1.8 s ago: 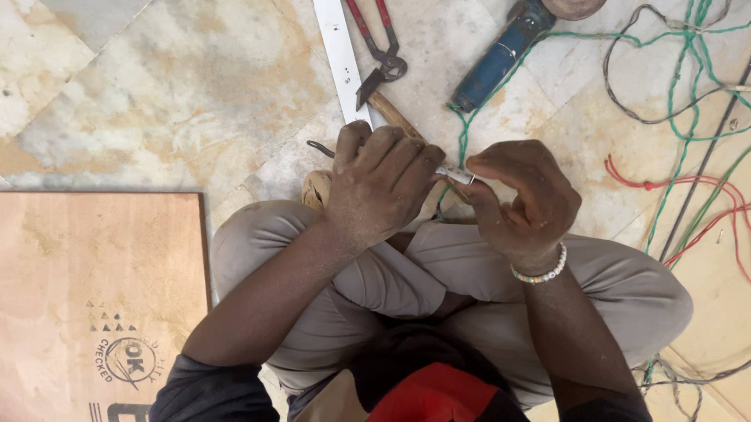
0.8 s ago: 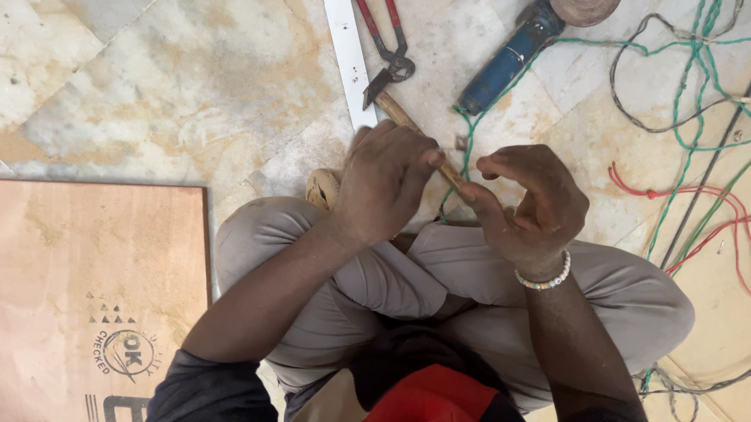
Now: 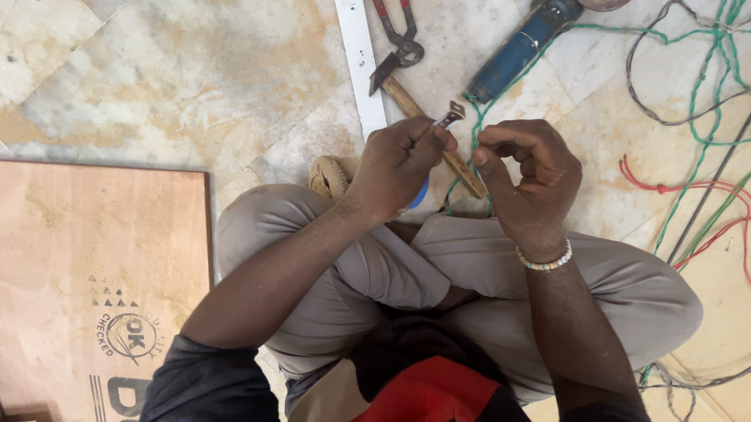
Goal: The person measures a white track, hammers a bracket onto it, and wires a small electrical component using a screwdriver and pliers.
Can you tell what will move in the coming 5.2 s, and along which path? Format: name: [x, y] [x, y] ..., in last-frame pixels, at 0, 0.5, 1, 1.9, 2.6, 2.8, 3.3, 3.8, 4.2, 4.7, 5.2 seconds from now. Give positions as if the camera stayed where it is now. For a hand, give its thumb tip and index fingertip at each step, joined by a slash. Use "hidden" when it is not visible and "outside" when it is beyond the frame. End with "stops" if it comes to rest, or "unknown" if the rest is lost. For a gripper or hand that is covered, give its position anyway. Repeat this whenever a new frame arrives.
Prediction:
blue and white tape measure: [427, 164] [450, 131] [456, 140] [460, 168] [396, 127] [392, 130] [443, 168] [442, 157] [447, 147] [454, 156] [456, 165]
left hand: [441, 132]/[448, 150] [445, 135]/[433, 123] [451, 139]/[437, 119] [449, 159]/[466, 124] [452, 152]/[442, 140] [449, 152]/[442, 138] [441, 165]/[442, 153] [458, 165]/[444, 161] [460, 157]/[425, 156] [460, 164]/[418, 157] [453, 165]/[425, 154]
right hand: [476, 152]/[490, 135] [476, 155]/[491, 133] [472, 160]/[489, 137] [475, 176]/[482, 158] [472, 188]/[476, 198] [470, 190]/[472, 201] [465, 166]/[464, 159] [478, 146]/[482, 126] [470, 154]/[481, 137] [475, 163]/[487, 146] [481, 167]/[490, 146]

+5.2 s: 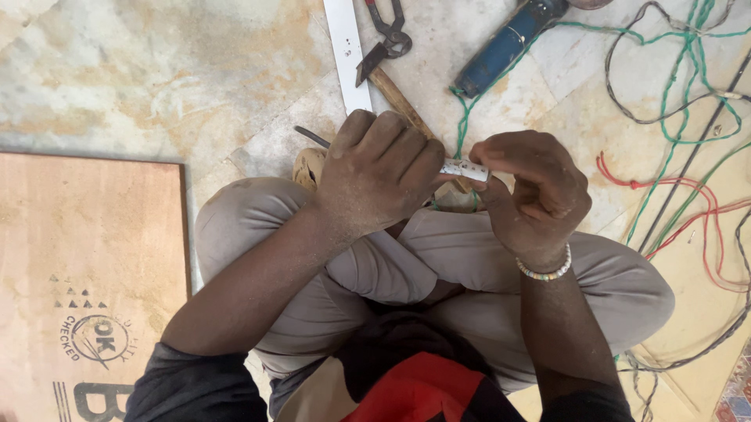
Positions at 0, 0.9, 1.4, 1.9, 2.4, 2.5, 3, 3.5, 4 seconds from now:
blue and white tape measure: [458, 169] [455, 148] [444, 140] [417, 126] [368, 91] [363, 96] [365, 103] [364, 106] [339, 111]
left hand: [453, 168]/[426, 156] [456, 157]/[423, 153] [444, 149]/[419, 147] [413, 143]/[394, 118] [335, 107]/[358, 77] [326, 102]/[354, 86] [333, 119]/[350, 97] [352, 113]/[346, 112] [326, 115]/[308, 127]
right hand: [482, 171]/[495, 152] [474, 149]/[484, 133] [463, 140]/[471, 124] [448, 128]/[452, 120] [395, 100]/[391, 89] [389, 101]/[384, 92] [388, 102]/[382, 100] [394, 106]/[380, 101] [385, 109]/[383, 100]

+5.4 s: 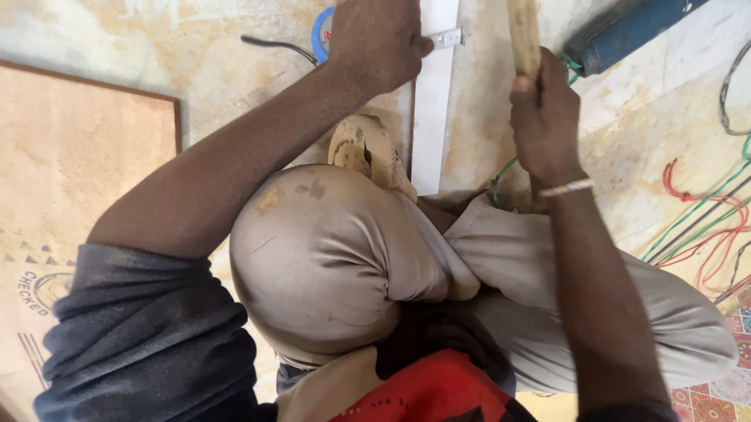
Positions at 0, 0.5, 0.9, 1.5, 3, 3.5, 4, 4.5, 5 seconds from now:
wooden-handled hammer: [526, 53] [493, 79] [489, 77] [513, 75] [487, 76] [480, 73] [481, 68] [494, 69] [491, 70]
left hand: [427, 50]/[406, 52] [432, 26]/[413, 30] [433, 26]/[412, 32] [433, 26]/[414, 33] [432, 32]/[408, 37] [432, 35]/[410, 40] [430, 31]/[410, 38] stops
right hand: [513, 81]/[528, 52] [486, 109]/[510, 56] [487, 107]/[513, 57] [501, 110]/[527, 62] [482, 123]/[500, 63] [483, 124]/[498, 61] stops

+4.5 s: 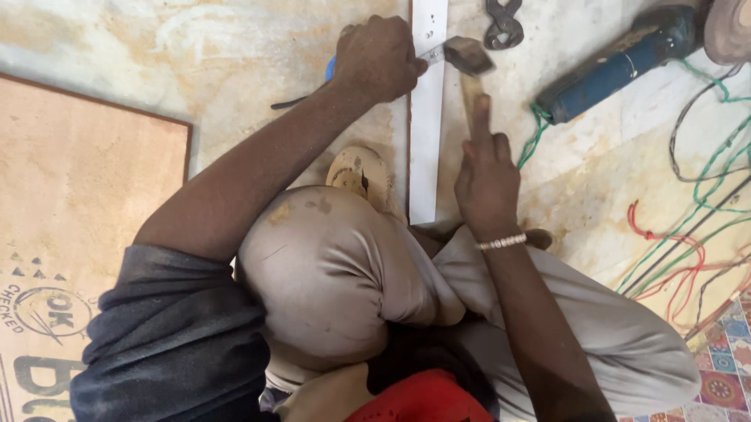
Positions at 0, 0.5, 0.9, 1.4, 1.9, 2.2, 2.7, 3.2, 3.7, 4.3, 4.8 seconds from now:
blue and white tape measure: [332, 68] [329, 67] [331, 75] [437, 65] [625, 235] [658, 281] [639, 270] [626, 260] [622, 248] [615, 249] [579, 235]
wooden-handled hammer: [475, 105] [473, 106] [465, 112] [491, 126] [488, 114] stops
left hand: [420, 67]/[401, 71] [419, 68]/[402, 72] [421, 69]/[402, 70] [428, 74]/[409, 79] [596, 241]/[566, 217] [617, 274]/[587, 253] [620, 275]/[611, 259] [618, 268]/[609, 259] [614, 260]/[609, 251] [611, 262]/[600, 248] [590, 241]/[598, 216]
right hand: [467, 149]/[485, 96] [466, 149]/[481, 95] [463, 145]/[480, 96] [484, 138]/[491, 128] [646, 260]/[676, 214] [703, 320]/[730, 262] [644, 289]/[694, 262] [619, 264]/[665, 253] [611, 247]/[654, 234] [609, 247]/[658, 237] [595, 243]/[628, 212]

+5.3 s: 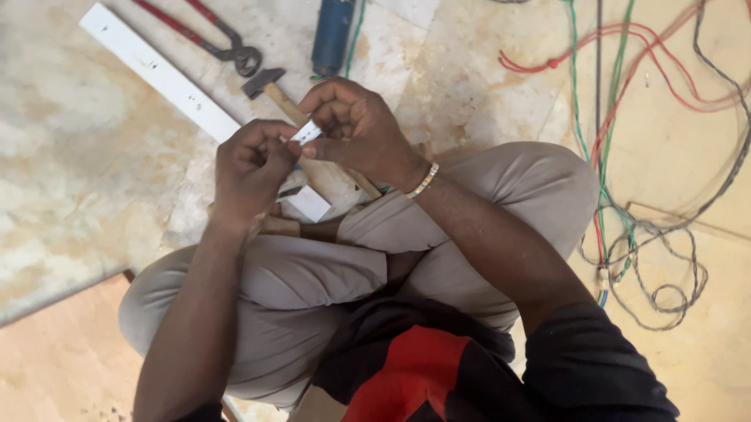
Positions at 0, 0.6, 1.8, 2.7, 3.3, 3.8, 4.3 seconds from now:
blue and white tape measure: [304, 136] [313, 131] [314, 129] [308, 138] [302, 227] stops
left hand: [293, 145]/[297, 138] [307, 138]/[313, 138] [308, 139]/[307, 145] [302, 145]/[308, 149] [311, 155]/[334, 169] [297, 150]/[307, 159] [296, 157]/[296, 161]
right hand: [307, 151]/[308, 112] [317, 138]/[319, 108] [316, 125]/[307, 105] [316, 151]/[300, 116] [326, 130]/[320, 114] [320, 124]/[320, 95] [320, 140]/[324, 99]

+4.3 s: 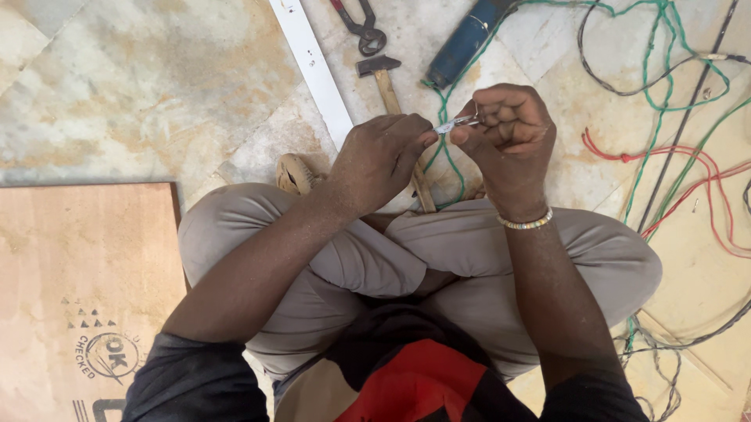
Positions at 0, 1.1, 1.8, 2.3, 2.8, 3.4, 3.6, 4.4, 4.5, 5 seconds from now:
blue and white tape measure: [399, 199] [415, 171] [412, 170] [403, 181] [390, 171] [398, 179] [396, 179] [399, 180] [402, 179] [380, 143]
left hand: [434, 136]/[425, 139] [425, 200]/[429, 133] [415, 199]/[411, 160] [401, 199]/[409, 162] [391, 191]/[395, 152] [401, 202]/[400, 162] [400, 201]/[401, 161] [398, 199]/[404, 163] [402, 199]/[407, 157] [383, 170]/[380, 126]
right hand: [454, 129]/[479, 94] [448, 156]/[447, 141] [428, 183]/[439, 170] [428, 191]/[435, 178] [433, 190]/[445, 178] [424, 192]/[438, 172] [423, 197]/[436, 175] [427, 185]/[448, 157] [428, 181]/[450, 148] [634, 138]/[642, 144]

